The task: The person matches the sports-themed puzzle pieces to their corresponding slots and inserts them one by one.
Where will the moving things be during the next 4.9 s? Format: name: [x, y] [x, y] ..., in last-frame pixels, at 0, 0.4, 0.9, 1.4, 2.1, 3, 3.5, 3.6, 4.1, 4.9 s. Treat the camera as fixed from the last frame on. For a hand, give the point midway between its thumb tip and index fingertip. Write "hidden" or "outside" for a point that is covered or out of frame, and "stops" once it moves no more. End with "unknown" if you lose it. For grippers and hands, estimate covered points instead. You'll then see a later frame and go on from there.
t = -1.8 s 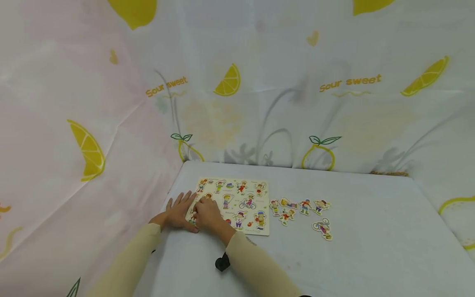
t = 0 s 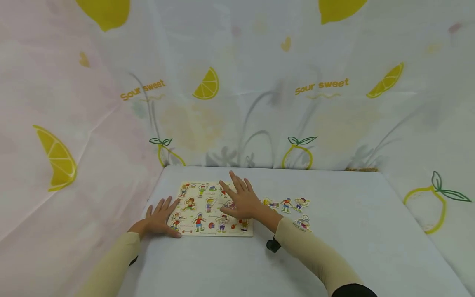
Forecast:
puzzle piece of boy in purple cap and shorts: [301, 204] [301, 204] [301, 204] [301, 204] [301, 204] [300, 204] [281, 197] [272, 197] [245, 202] [223, 220]

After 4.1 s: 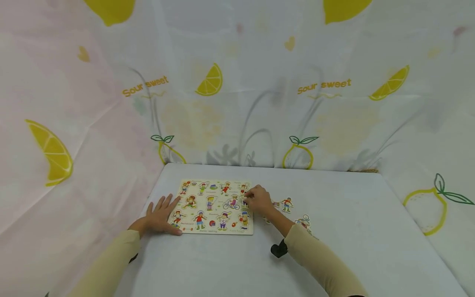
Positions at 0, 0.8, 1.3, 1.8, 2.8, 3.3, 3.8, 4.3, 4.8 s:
puzzle piece of boy in purple cap and shorts: [246, 200] [224, 218] stops
right hand: [240, 199] [217, 217] [216, 220] [216, 221] [213, 214] [224, 212] [237, 213] [258, 220] [275, 221]

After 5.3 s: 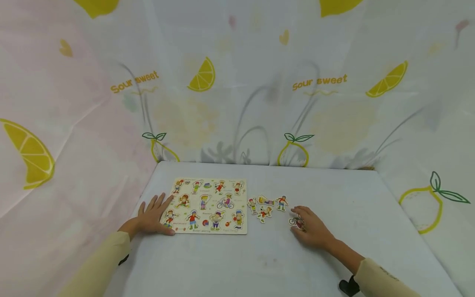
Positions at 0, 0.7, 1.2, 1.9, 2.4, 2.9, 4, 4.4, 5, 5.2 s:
puzzle piece of child on bicycle: [298, 223] [299, 225] [294, 220] [291, 214] [291, 220] [291, 216] [280, 206] [247, 201] [225, 201] [224, 201]
right hand: [288, 220] [295, 224] [291, 220] [288, 215] [288, 221] [287, 219] [277, 207] [242, 200] [219, 201] [219, 202]

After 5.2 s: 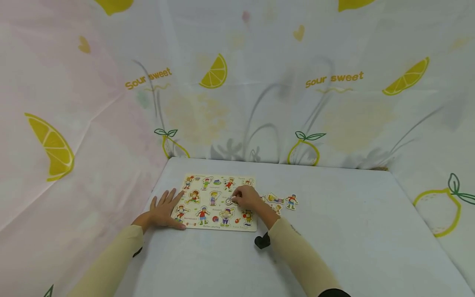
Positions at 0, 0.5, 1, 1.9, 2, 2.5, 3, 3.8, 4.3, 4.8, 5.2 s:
puzzle piece of skater in red shirt and blue trousers: [292, 201] [292, 201] [292, 201] [292, 201] [292, 201] [292, 201] [292, 201] [292, 202] [291, 203] [291, 198] [278, 186]
right hand: [228, 199] [228, 200] [228, 200] [231, 194] [234, 195] [262, 199] [290, 199] [287, 202] [287, 202] [289, 197] [275, 186]

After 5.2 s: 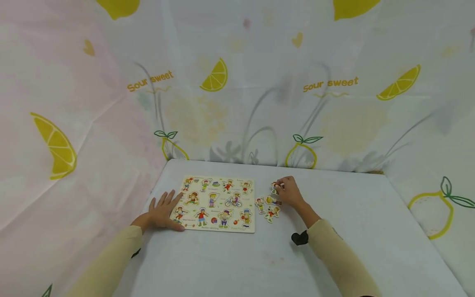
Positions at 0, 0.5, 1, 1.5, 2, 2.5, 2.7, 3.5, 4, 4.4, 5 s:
puzzle piece of skater in red shirt and blue trousers: [276, 188] [253, 186] [225, 195] [208, 207] [203, 214] stops
right hand: [273, 188] [248, 185] [219, 194] [201, 207] [195, 215] [194, 217] [194, 216] [194, 217] [193, 208] [194, 207] [211, 204]

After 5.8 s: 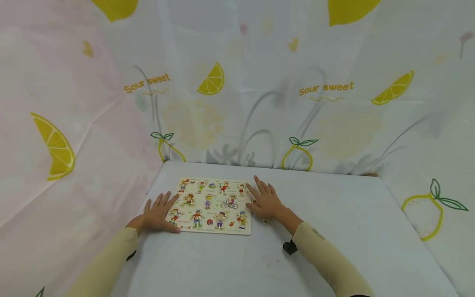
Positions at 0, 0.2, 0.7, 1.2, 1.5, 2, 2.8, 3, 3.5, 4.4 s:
puzzle piece of blond child in purple: [270, 202] [270, 202] [270, 202] [270, 202] [269, 202] [270, 200] [261, 188] [251, 188] [230, 192] [210, 201]
right hand: [243, 194] [253, 193] [267, 194] [266, 203] [265, 204] [266, 202] [256, 189] [247, 189] [224, 193] [203, 202]

